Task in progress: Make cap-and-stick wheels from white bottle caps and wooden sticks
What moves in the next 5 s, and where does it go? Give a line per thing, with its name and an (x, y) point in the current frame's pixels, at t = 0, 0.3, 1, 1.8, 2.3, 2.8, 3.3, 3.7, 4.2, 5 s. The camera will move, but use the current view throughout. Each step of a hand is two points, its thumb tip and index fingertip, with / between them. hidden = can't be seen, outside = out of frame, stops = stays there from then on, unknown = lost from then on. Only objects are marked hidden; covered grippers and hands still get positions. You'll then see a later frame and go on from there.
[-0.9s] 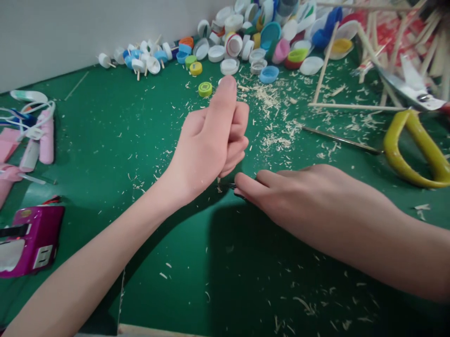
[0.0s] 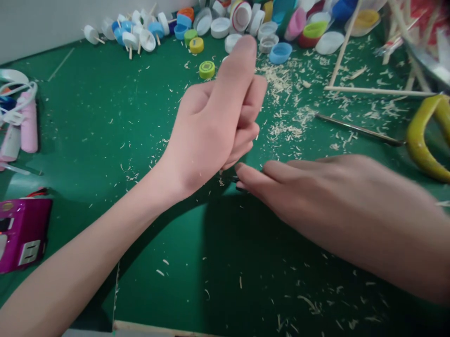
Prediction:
short wooden stick: (221, 173) (221, 175) (222, 176) (223, 177) (227, 178) (234, 176) (228, 175) (224, 175) stops
left hand: (245, 58)/(219, 116) (242, 48)/(219, 120) (299, 39)/(205, 123) (283, 31)/(210, 128) (270, 31)/(208, 127) (236, 58)/(205, 128) (257, 37)/(203, 127) (251, 39)/(206, 131) (280, 23)/(216, 121) (245, 34)/(210, 120)
right hand: (291, 184)/(246, 172) (289, 188)/(243, 176) (286, 181)/(238, 167) (285, 173)/(251, 174) (275, 175)/(249, 175) (286, 184)/(257, 184) (281, 181)/(245, 177) (288, 191)/(263, 183) (287, 178)/(247, 173) (275, 158)/(261, 173)

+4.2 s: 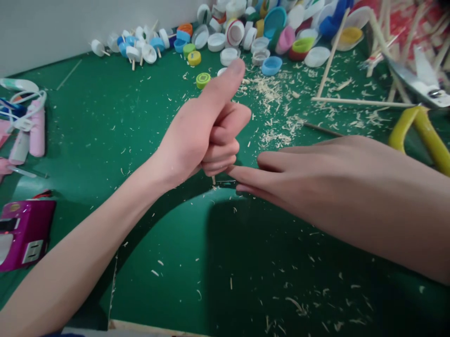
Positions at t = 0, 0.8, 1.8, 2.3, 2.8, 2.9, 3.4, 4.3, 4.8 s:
left hand: (256, 50)/(203, 131) (229, 56)/(198, 130) (237, 55)/(201, 141) (229, 64)/(203, 138) (241, 66)/(205, 137) (241, 67)/(204, 138) (232, 78)/(213, 125) (222, 78)/(214, 135) (245, 67)/(211, 133)
right hand: (276, 182)/(239, 176) (263, 163)/(252, 177) (249, 171)/(249, 178) (260, 181)/(252, 184) (247, 181)/(254, 181) (252, 178)/(255, 181) (259, 177)/(257, 183) (260, 191)/(253, 186) (272, 197)/(254, 195)

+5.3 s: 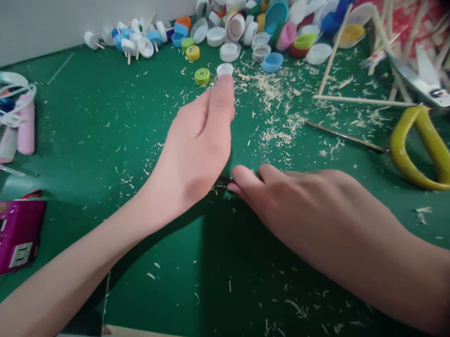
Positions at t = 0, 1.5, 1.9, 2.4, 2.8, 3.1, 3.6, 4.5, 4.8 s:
red utility knife: (226, 181) (227, 186) (219, 173) (221, 178) (220, 176) (222, 178) (217, 182) (215, 175) (215, 174)
left hand: (258, 54)/(215, 133) (204, 27)/(195, 121) (195, 46)/(192, 118) (193, 56)/(190, 123) (188, 51)/(186, 122) (190, 55)/(193, 126) (177, 60)/(185, 130) (204, 75)/(175, 117) (199, 71)/(172, 115)
right hand: (271, 191)/(254, 190) (268, 198)/(252, 191) (259, 186)/(247, 187) (263, 188)/(244, 190) (268, 187)/(244, 189) (271, 191)/(247, 194) (270, 190)/(250, 198) (257, 172)/(248, 183) (246, 175)/(246, 182)

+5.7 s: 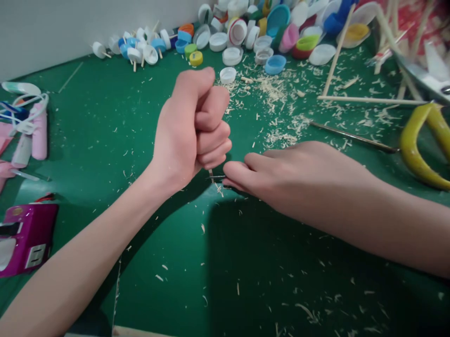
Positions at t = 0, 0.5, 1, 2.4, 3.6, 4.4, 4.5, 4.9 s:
left hand: (211, 70)/(187, 123) (213, 72)/(186, 116) (210, 68)/(190, 121) (197, 68)/(199, 125) (204, 76)/(205, 126) (204, 78)/(200, 128) (204, 83)/(201, 128) (209, 94)/(202, 126)
right hand: (249, 170)/(245, 175) (255, 181)/(251, 187) (245, 185)/(249, 187) (249, 198)/(246, 191) (249, 191)/(247, 188) (242, 190)/(253, 189) (246, 188)/(254, 190) (261, 193)/(246, 189)

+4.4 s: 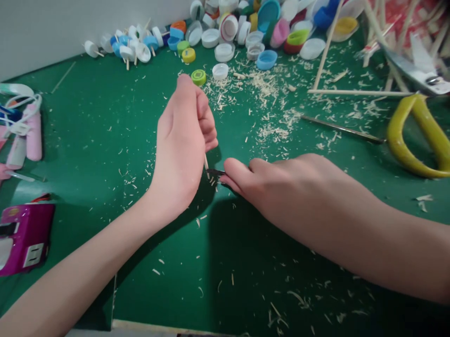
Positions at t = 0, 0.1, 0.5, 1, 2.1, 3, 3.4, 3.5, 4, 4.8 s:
short wooden stick: (206, 163) (207, 164) (207, 163) (207, 163) (204, 167) (207, 173) stops
red utility knife: (218, 172) (218, 174) (220, 174) (219, 174) (220, 173) (219, 174) (218, 175) (219, 175) (227, 179) (217, 173)
left hand: (193, 73)/(191, 122) (194, 79)/(192, 122) (199, 89)/(192, 120) (196, 84)/(195, 119) (196, 72)/(195, 123) (217, 68)/(191, 119) (203, 75)/(181, 113) (203, 73)/(183, 112) (202, 65)/(179, 119) (209, 62)/(179, 118)
right hand: (236, 184)/(247, 183) (240, 182)/(248, 184) (255, 187)/(241, 183) (243, 192)/(241, 183) (257, 188)/(243, 183) (243, 173)/(238, 173) (240, 178)/(243, 180) (239, 181)/(244, 181) (236, 181)/(248, 183) (225, 174)/(239, 170)

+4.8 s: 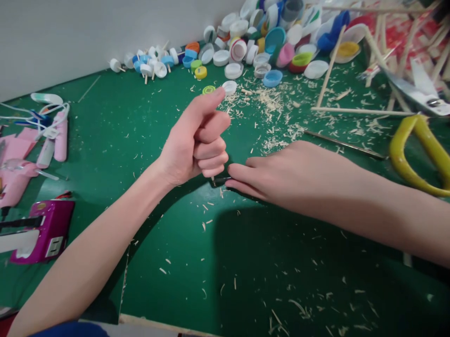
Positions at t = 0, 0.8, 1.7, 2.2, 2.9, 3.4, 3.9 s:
short wooden stick: (213, 180) (217, 166) (230, 159) hidden hidden hidden (209, 173)
red utility knife: (223, 181) (239, 177) (283, 177) stops
white bottle cap with green print: hidden hidden hidden (325, 75) (256, 151) (264, 187) (269, 186)
left hand: (221, 86)/(192, 132) (239, 100)/(212, 135) (228, 108)/(232, 94) (216, 103)/(217, 104) (266, 154)/(249, 151) (278, 191)/(262, 187) (276, 190)/(273, 182)
right hand: (230, 182)/(244, 178) (253, 179)/(262, 178) (333, 67)/(318, 69) (341, 48)/(318, 83) (261, 135)/(259, 143) outside outside

